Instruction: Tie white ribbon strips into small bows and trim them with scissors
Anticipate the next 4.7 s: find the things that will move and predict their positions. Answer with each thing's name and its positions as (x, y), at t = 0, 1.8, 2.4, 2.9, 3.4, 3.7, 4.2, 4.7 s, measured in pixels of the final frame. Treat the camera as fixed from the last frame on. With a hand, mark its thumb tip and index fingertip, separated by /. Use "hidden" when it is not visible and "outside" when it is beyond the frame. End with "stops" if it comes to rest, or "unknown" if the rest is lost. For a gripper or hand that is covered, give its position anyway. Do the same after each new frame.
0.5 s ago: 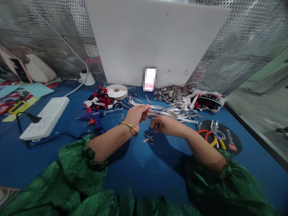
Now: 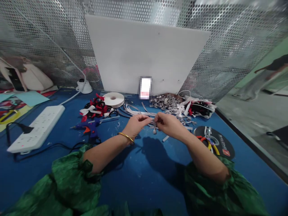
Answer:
grey-white ribbon strip: hidden hidden hidden hidden hidden (153, 120) (161, 119) (165, 121)
left hand: (154, 119)/(152, 120) (159, 131)/(159, 131) (163, 135)/(162, 139) (164, 139)/(163, 146) (160, 134)/(161, 142) (151, 115)/(154, 114) (159, 119)/(156, 129) (158, 116)/(158, 123)

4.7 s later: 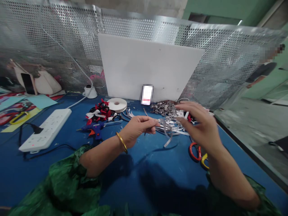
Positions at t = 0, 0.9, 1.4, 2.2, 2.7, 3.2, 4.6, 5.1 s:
grey-white ribbon strip: (166, 125) (165, 128) (160, 121) (149, 121) (157, 127) (164, 125) stops
left hand: (159, 120)/(159, 126) (161, 122)/(164, 128) (157, 118)/(161, 114) (152, 112)/(152, 102) (157, 121)/(158, 108) (161, 132)/(167, 121) (163, 131)/(170, 123) (163, 131)/(170, 124)
right hand: (179, 116)/(176, 108) (167, 121)/(161, 120) (163, 121)/(163, 115) (159, 128)/(152, 127) (159, 131)/(151, 132) (166, 122)/(165, 123) (165, 121)/(161, 120) (168, 120)/(164, 118)

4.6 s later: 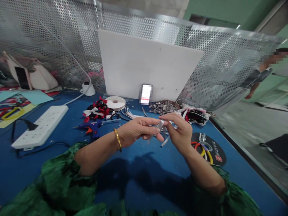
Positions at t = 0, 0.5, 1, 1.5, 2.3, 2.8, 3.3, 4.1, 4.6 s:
grey-white ribbon strip: (161, 125) (162, 126) (150, 117) (149, 122) (156, 121) (158, 118) (156, 123) (159, 124) (159, 124)
left hand: (161, 130)/(168, 122) (162, 130)/(168, 124) (154, 115)/(156, 108) (151, 112)/(153, 106) (157, 121)/(158, 113) (158, 126)/(160, 113) (154, 128)/(159, 116) (160, 130)/(165, 118) (162, 129)/(167, 117)
right hand: (164, 121)/(160, 119) (166, 119)/(162, 118) (158, 124)/(157, 122) (157, 126)/(151, 123) (157, 126)/(154, 126) (160, 122)/(159, 126) (161, 126)/(161, 131) (165, 121)/(163, 120) (156, 124)/(153, 121)

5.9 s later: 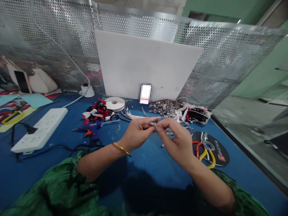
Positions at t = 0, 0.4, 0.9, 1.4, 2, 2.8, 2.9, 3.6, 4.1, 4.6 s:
grey-white ribbon strip: (156, 124) (158, 123) (162, 123) (160, 125) (152, 122) (153, 140) (152, 144) (152, 146) (151, 150) (154, 147)
left hand: (159, 129)/(161, 118) (156, 129)/(161, 117) (157, 131)/(163, 120) (162, 134)/(165, 121) (156, 123)/(157, 113) (155, 144)/(156, 136) (154, 146)/(155, 138) (154, 147)/(154, 142) (151, 139)/(155, 147) (151, 138)/(157, 145)
right hand: (159, 127)/(158, 131) (156, 125)/(153, 127) (159, 125)/(164, 119) (154, 126)/(155, 128) (153, 124)/(156, 131) (159, 138)/(161, 144) (157, 139)/(158, 145) (156, 143)/(157, 150) (153, 151)/(154, 153) (154, 144)/(157, 149)

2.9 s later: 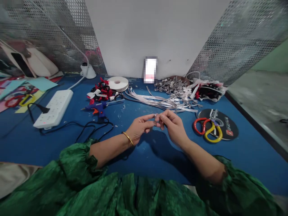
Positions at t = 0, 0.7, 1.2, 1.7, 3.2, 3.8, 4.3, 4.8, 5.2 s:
grey-white ribbon strip: (157, 119) (156, 122) (155, 125) (158, 122) (156, 126) (156, 126) (158, 126) (156, 118) (154, 118)
left hand: (158, 121)/(159, 114) (158, 123)/(159, 118) (155, 115)/(160, 123) (155, 114)/(161, 121) (158, 120)/(155, 129) (158, 125)/(157, 130) (159, 126)/(158, 131) (157, 122)/(154, 127) (156, 120)/(153, 125)
right hand: (162, 115)/(163, 120) (160, 118)/(161, 125) (157, 126)/(158, 128) (159, 119)/(161, 124) (157, 119)/(162, 127) (156, 123)/(160, 129) (158, 119)/(163, 123) (160, 116)/(159, 113) (158, 119)/(159, 121)

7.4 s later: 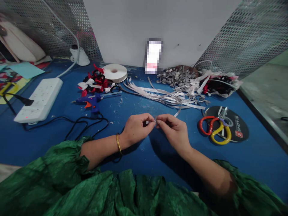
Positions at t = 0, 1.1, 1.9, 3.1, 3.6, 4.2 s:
left hand: (154, 123)/(154, 124) (154, 122)/(155, 122) (151, 123)/(155, 122) (156, 122)/(156, 124) (158, 123)/(155, 124) (152, 112)/(150, 116)
right hand: (158, 121)/(157, 121) (159, 122)/(155, 120) (158, 122)/(156, 124) (159, 124)/(159, 127) (159, 121)/(157, 121) (162, 121)/(159, 118)

